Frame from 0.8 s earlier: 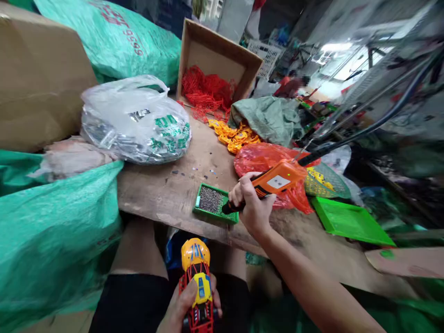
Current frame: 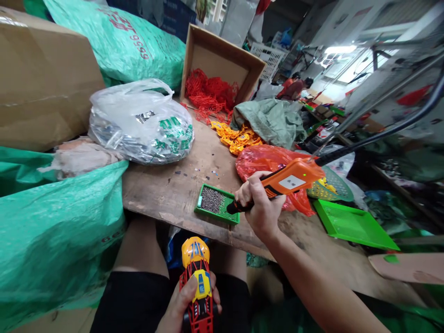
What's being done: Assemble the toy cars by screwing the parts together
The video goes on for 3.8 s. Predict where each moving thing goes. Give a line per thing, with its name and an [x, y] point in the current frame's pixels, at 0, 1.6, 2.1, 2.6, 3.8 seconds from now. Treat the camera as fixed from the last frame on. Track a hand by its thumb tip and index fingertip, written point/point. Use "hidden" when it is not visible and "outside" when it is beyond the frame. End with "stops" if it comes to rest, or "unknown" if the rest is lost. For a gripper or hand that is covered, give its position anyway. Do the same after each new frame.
yellow and red toy car: [198, 283] [206, 286] [205, 289] [205, 298] [205, 319]
orange electric screwdriver: [277, 184] hidden hidden outside [304, 164]
left hand: [196, 274]/[211, 288] [207, 274]/[214, 276] [207, 276]/[215, 277] [207, 284]/[215, 285] [194, 311]/[224, 319]

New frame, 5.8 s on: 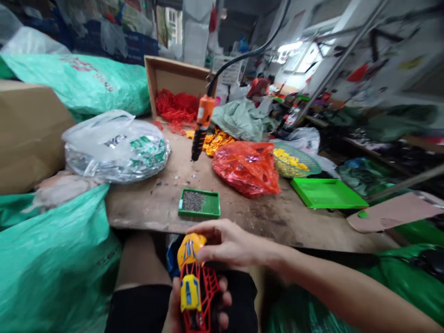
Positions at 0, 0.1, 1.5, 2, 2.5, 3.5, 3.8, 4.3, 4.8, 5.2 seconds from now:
yellow and red toy car: [195, 282] [202, 285] hidden hidden [205, 274] [200, 275] [198, 274] [195, 274] [196, 276] [202, 283]
small chrome toy part: hidden hidden hidden hidden [252, 213] [242, 232] [211, 274] [206, 270] [203, 273] [210, 281]
right hand: [192, 267]/[181, 239] [195, 264]/[183, 238] [240, 155]/[239, 151] [251, 147]/[251, 145] [258, 210]/[256, 210] [247, 240]/[242, 239] [219, 287]/[211, 276] [211, 284]/[204, 274] [209, 279]/[200, 273] [202, 287]/[207, 262]

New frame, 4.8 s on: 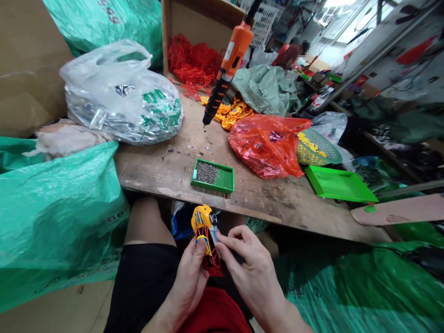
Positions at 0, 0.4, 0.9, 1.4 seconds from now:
yellow and red toy car: [207, 239] [212, 245] [213, 247] [206, 243]
left hand: [205, 237]/[214, 231] [207, 239]/[219, 235] [205, 239]/[217, 237] [217, 250]/[221, 236]
right hand: [221, 243]/[213, 237] [214, 249]/[217, 229] [208, 247]/[221, 241] [204, 239]/[212, 237]

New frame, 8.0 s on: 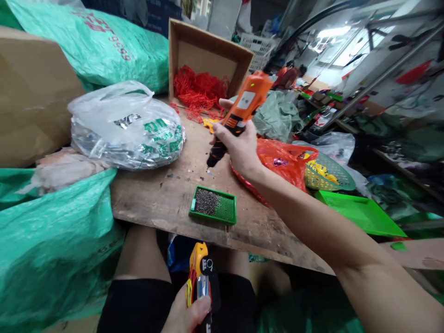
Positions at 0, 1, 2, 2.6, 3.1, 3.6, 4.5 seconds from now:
yellow and red toy car: [202, 285] hidden hidden hidden [210, 285] stops
orange electric screwdriver: [238, 117] [278, 184] [274, 187] [272, 187] [298, 189] [309, 276] [289, 269]
small chrome toy part: [203, 288] hidden hidden hidden [211, 280] stops
right hand: [212, 119]/[216, 115] [245, 180]/[249, 184] [242, 183]/[246, 189] [240, 183]/[244, 189] [260, 182]/[264, 190] [262, 261]/[265, 273] [244, 258]/[247, 267]

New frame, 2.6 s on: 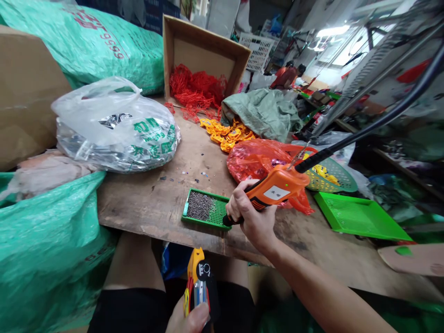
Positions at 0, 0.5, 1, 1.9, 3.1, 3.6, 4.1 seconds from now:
orange electric screwdriver: [268, 192] [296, 197] [307, 309] [283, 296] [278, 277] [277, 275] [268, 266]
right hand: [234, 188]/[238, 194] [253, 188]/[258, 197] [251, 285]/[256, 298] [233, 278]/[236, 288] [228, 263]/[238, 281] [226, 260]/[238, 278] [220, 256]/[227, 259]

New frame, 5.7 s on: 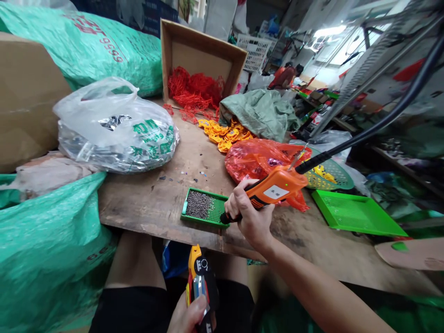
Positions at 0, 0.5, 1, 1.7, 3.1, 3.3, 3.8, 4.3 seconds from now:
yellow and red toy car: hidden [200, 287] [200, 288] [203, 292] [203, 295] stops
orange electric screwdriver: [266, 192] [266, 191] [262, 191] [320, 274] hidden [301, 317] [289, 298] [279, 290]
right hand: [234, 187]/[238, 194] [235, 186]/[239, 192] [233, 185]/[237, 191] [281, 268]/[274, 251] unknown

